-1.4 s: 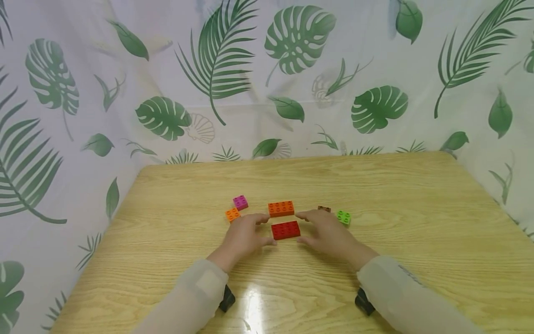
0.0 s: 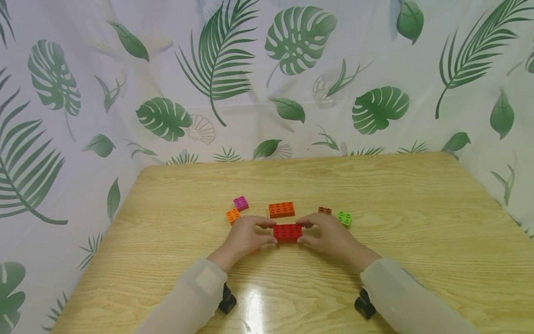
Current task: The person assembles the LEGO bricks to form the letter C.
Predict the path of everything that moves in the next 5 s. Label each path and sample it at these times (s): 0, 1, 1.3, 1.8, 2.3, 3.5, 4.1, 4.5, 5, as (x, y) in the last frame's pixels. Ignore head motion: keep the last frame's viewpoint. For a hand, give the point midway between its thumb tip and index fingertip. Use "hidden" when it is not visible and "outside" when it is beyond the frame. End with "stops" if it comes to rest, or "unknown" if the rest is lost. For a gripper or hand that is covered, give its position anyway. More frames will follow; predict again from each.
long red LEGO brick: (288, 233) (295, 259) (295, 260) (299, 263) stops
square magenta LEGO brick: (333, 234) (333, 234) (333, 234) (333, 234) (333, 234) (333, 234) (329, 237) (320, 247) (315, 256)
left hand: (285, 226) (290, 250) (291, 251) (294, 254) stops
right hand: (302, 226) (310, 252) (309, 253) (313, 255) (313, 256) (337, 227) (333, 231) (324, 241) (319, 249)

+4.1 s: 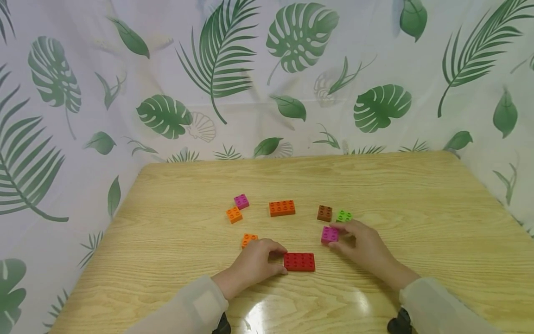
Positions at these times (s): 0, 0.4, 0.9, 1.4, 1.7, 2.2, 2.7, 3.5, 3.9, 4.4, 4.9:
square magenta LEGO brick: (330, 236) (321, 246) (316, 254) stops
square orange LEGO brick: (249, 239) (249, 239) (249, 239) (249, 239) (249, 239) (249, 239) (249, 239) (256, 243) (272, 248) (282, 254) (284, 255)
right hand: (333, 230) (325, 239) (319, 248) stops

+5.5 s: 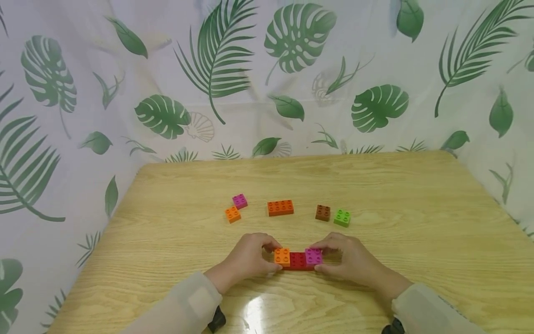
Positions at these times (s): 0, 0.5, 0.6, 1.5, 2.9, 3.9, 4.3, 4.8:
square lime green LEGO brick: (342, 218) (342, 218) (342, 218) (343, 217) (311, 228) (281, 251) stops
right hand: (317, 250) (329, 237) (333, 234) (344, 212) (316, 225) (289, 245) stops

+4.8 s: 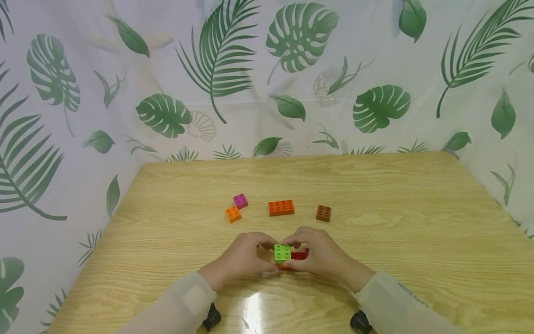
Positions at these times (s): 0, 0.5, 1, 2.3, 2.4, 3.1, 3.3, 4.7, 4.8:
square orange LEGO brick: (234, 214) (234, 214) (234, 214) (242, 219) (249, 223) (278, 245) (280, 246) stops
left hand: (286, 249) (257, 216) (246, 207) (255, 214) (261, 218) (288, 239) (290, 241) stops

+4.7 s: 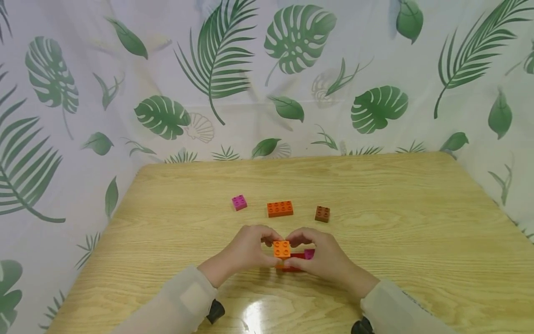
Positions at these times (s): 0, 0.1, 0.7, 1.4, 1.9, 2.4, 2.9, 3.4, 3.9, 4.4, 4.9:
square magenta LEGO brick: (239, 202) (239, 202) (239, 202) (239, 202) (240, 203) (239, 202) (245, 208) (264, 226) (278, 243) (281, 245) (282, 245)
left hand: (290, 245) (290, 246) (286, 245) (252, 202) (249, 199) (250, 200) (256, 205) (273, 222) (287, 238) (289, 241) (289, 242)

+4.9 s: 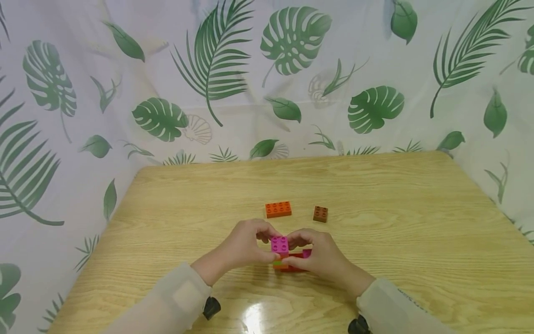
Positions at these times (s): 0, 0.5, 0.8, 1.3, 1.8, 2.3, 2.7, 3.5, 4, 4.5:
long orange LEGO brick: (279, 209) (279, 209) (279, 209) (279, 209) (278, 210) (281, 208) (287, 204) (295, 238) stops
right hand: (290, 244) (291, 244) (296, 231) (289, 211) (285, 206) (287, 206) (293, 202) (299, 232) stops

